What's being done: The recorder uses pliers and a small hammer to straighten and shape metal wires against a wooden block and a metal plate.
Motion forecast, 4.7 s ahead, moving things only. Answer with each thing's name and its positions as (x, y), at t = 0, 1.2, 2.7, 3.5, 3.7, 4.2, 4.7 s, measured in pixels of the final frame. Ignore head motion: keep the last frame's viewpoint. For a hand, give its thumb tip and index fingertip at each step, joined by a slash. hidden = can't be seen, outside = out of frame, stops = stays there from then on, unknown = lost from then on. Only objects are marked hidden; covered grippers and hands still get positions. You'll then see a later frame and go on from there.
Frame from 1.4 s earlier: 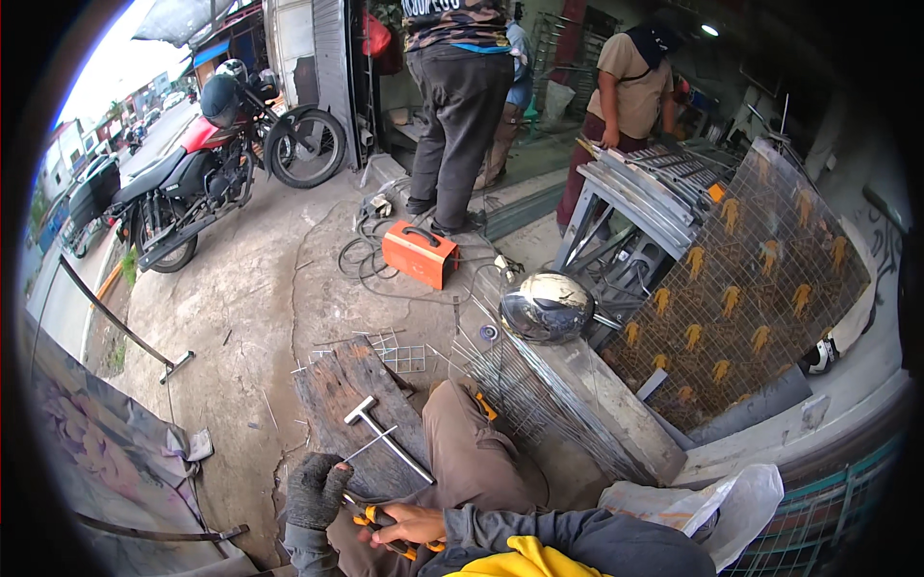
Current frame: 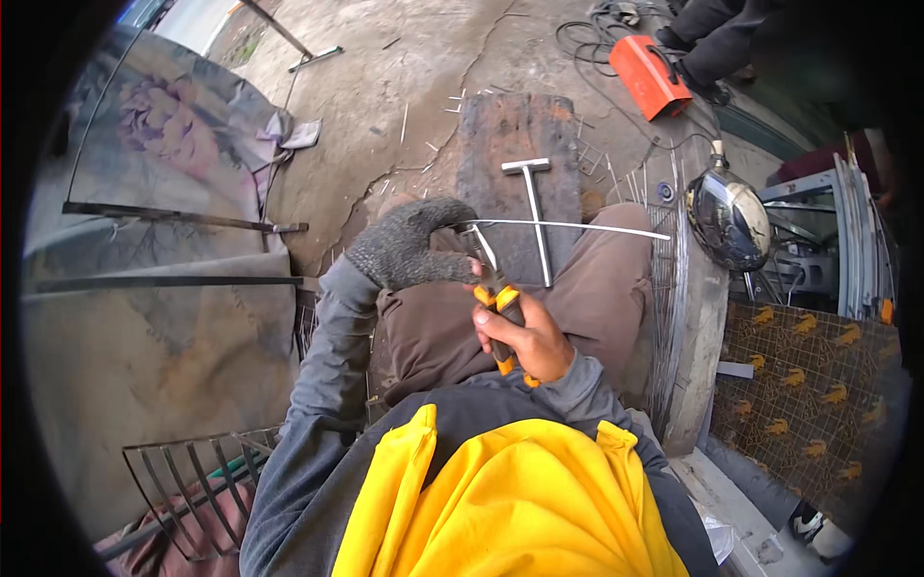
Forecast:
yellow and black pliers: (500, 300) (510, 292) (463, 307) (490, 315) (491, 321) (499, 317) (523, 255)
long thin metal wire: (556, 224) (564, 239) (529, 177) (547, 243) (572, 246) (579, 246) (480, 122)
left hand: (470, 274)/(466, 226) (488, 267)/(480, 244) (408, 225)/(459, 203) (378, 208)/(380, 178) (486, 293)/(480, 245) (494, 293)/(487, 257) (428, 230)/(428, 209)
right hand: (483, 319)/(468, 294) (495, 303)/(506, 276) (455, 332)/(450, 317) (477, 331)/(471, 330) (476, 339)/(471, 337) (481, 327)/(480, 329) (502, 269)/(509, 255)

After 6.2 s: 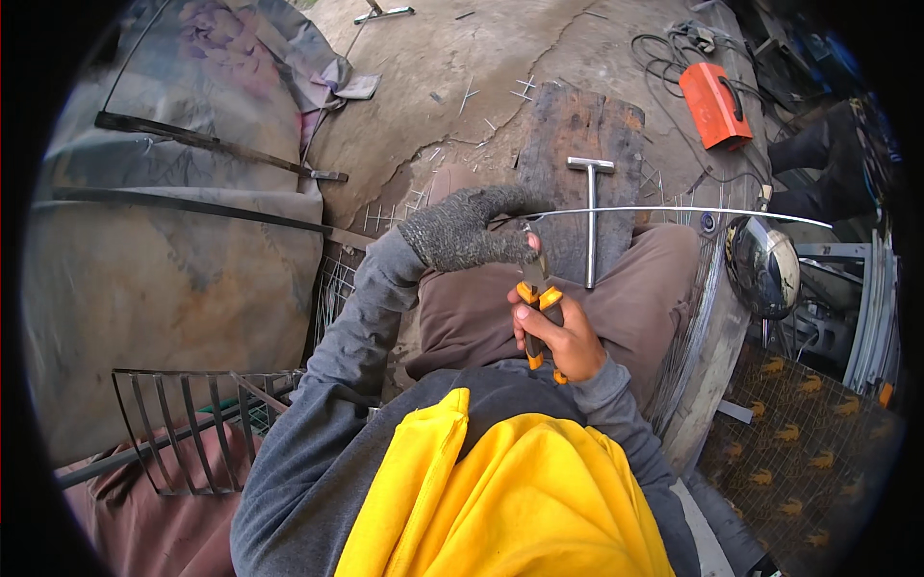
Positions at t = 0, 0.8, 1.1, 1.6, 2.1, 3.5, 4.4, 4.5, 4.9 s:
yellow and black pliers: (539, 299) (558, 299) (562, 240) (533, 254) (603, 266) (537, 324) (570, 266) (547, 217) (523, 236)
long thin metal wire: (650, 209) (645, 220) (579, 108) (485, 99) (504, 105) (668, 190) (434, 121) (392, 120) (377, 154)
left hand: (536, 246)/(545, 196) (550, 266)/(550, 226) (495, 206)/(499, 199) (400, 135)/(486, 155) (475, 172)/(483, 179) (573, 223)/(567, 246) (440, 141)/(460, 138) (402, 139)/(422, 124) (368, 142)/(375, 127)
right hand: (521, 310)/(512, 302) (542, 311)/(550, 299) (547, 257)/(556, 240) (523, 274)/(522, 255) (590, 272)/(587, 259) (526, 342)/(521, 338) (552, 286)/(565, 259) (542, 240)/(551, 212) (523, 260)/(528, 222)

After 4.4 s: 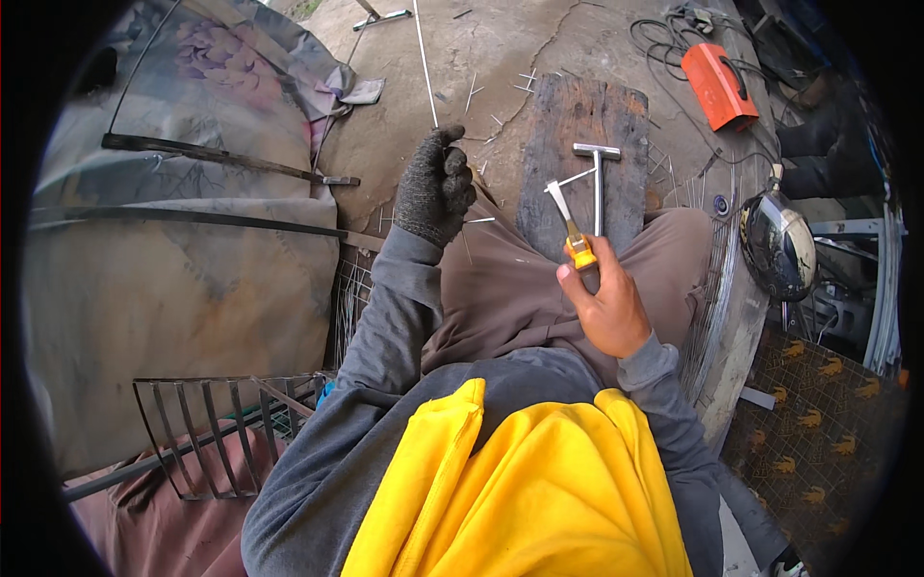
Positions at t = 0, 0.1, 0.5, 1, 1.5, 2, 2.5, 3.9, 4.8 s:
yellow and black pliers: (579, 252) (553, 205) (532, 226) (527, 247) (557, 248) (588, 260) (587, 272) (572, 303) (554, 141)
long thin metal wire: (435, 118) (393, 120) (381, 154) (443, 162) (486, 169) (536, 178) (525, 191) (504, 239) (459, 226)
left hand: (442, 137)/(462, 133) (405, 138)/(423, 123) (372, 143)/(377, 128) (434, 143)/(433, 152) (413, 158)/(430, 145) (574, 207)/(585, 163) (564, 215)/(581, 170) (554, 255)/(558, 227) (482, 214)/(494, 225)
right hand: (562, 273)/(574, 246) (550, 228)/(557, 200) (533, 250)/(536, 212) (527, 266)/(533, 214) (539, 258)/(551, 230) (566, 272)/(563, 243) (566, 286)/(562, 253) (546, 308)/(551, 312) (560, 169)/(572, 142)

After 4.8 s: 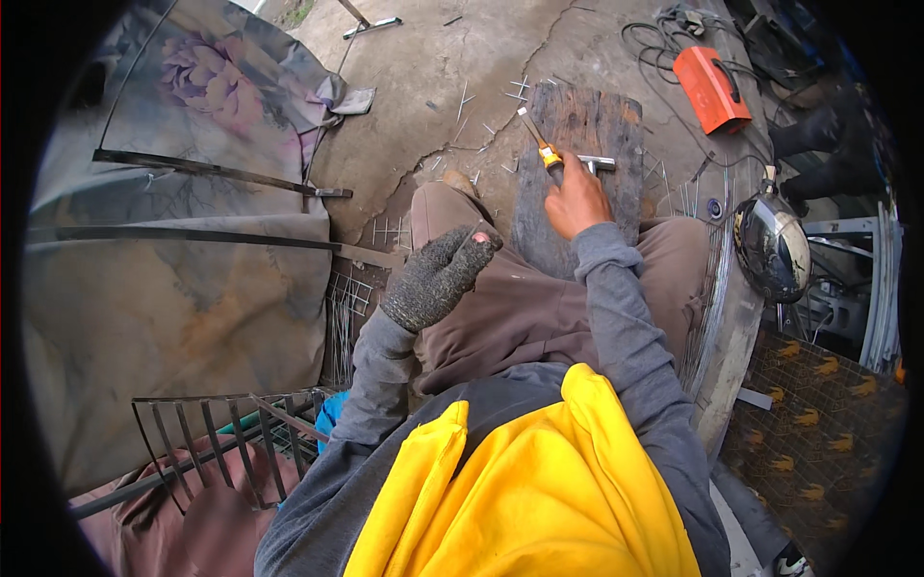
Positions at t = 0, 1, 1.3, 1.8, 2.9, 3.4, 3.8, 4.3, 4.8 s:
yellow and black pliers: (549, 156) (630, 368) (624, 371) (691, 307) hidden hidden hidden hidden hidden
long thin metal wire: (455, 248) (469, 225) (470, 224) (479, 224) (542, 211) (519, 164) (540, 178) (545, 179) (537, 182)
small steel T-shaped hammer: (596, 169) (596, 169) (596, 169) (596, 169) (596, 169) (611, 199) (645, 201) (609, 179) (591, 181)
left hand: (478, 237)/(490, 246) (485, 233)/(468, 228) (485, 236)/(469, 229) (493, 236)/(476, 227) (471, 229)/(475, 219) (457, 184)/(458, 178) (474, 190)/(475, 185) stops
right hand: (555, 185)/(566, 157) (640, 349)/(636, 351) (628, 363)/(628, 369) (673, 304)/(672, 307) (627, 213)/(631, 203) (607, 219)/(616, 215) (646, 231)/(638, 247) (610, 214)/(607, 232) (597, 214)/(598, 233)

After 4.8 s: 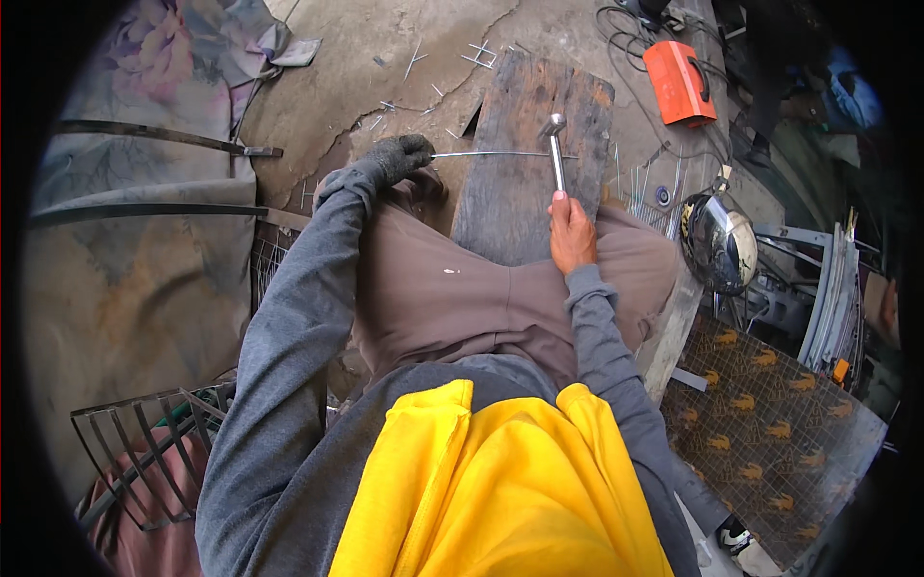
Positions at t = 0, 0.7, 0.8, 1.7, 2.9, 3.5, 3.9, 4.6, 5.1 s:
small steel T-shaped hammer: (557, 162) (584, 176) (592, 174) (544, 176) (591, 159) (563, 171) (595, 181) (550, 180) (548, 177)
left hand: (426, 159)/(427, 154) (450, 156)/(450, 153) (454, 156)/(454, 151) (460, 156)/(459, 150) (447, 152)/(447, 151) (446, 153)/(446, 149) (431, 153)/(433, 153) (434, 158)/(435, 159) (437, 151)/(436, 147)
right hand: (558, 196)/(554, 215) (582, 209)/(570, 224) (587, 210)/(573, 224) (551, 204)/(552, 223) (580, 200)/(570, 214) (560, 205)/(559, 223) (582, 217)/(571, 229) (552, 214)/(551, 229) (549, 211)/(546, 227)

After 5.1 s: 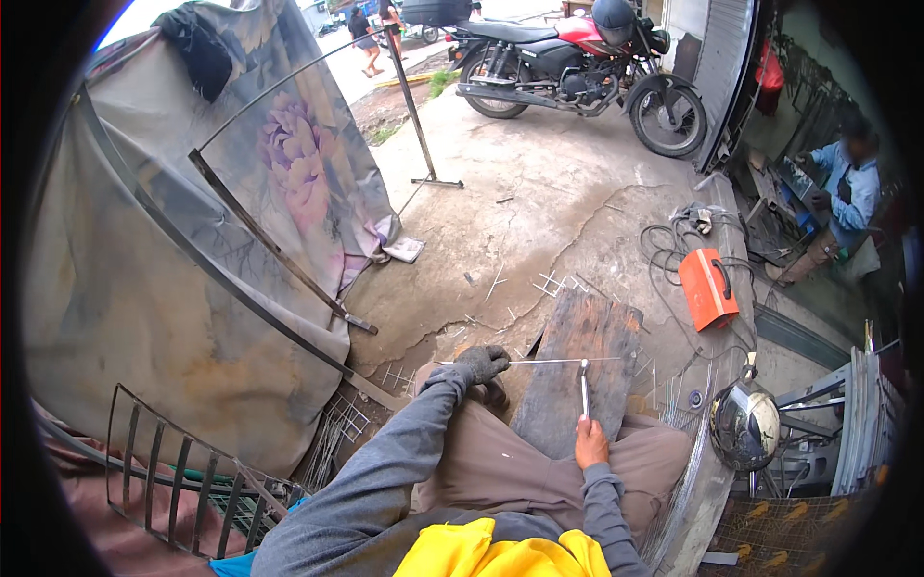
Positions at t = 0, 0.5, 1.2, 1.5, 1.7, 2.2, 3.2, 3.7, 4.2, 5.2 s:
long thin metal wire: (549, 361) (552, 361) (548, 366) (549, 366) (552, 372) (550, 374) (549, 368) (547, 373) (551, 296) (509, 329)
left hand: (507, 365)/(506, 363) (508, 368)/(508, 363) (513, 372)/(509, 366) (513, 373)/(510, 368) (513, 375)/(509, 371) (511, 376)/(507, 374) (511, 370)/(507, 367) (507, 373)/(506, 371) (511, 329)/(510, 325) (534, 323)/(540, 329)

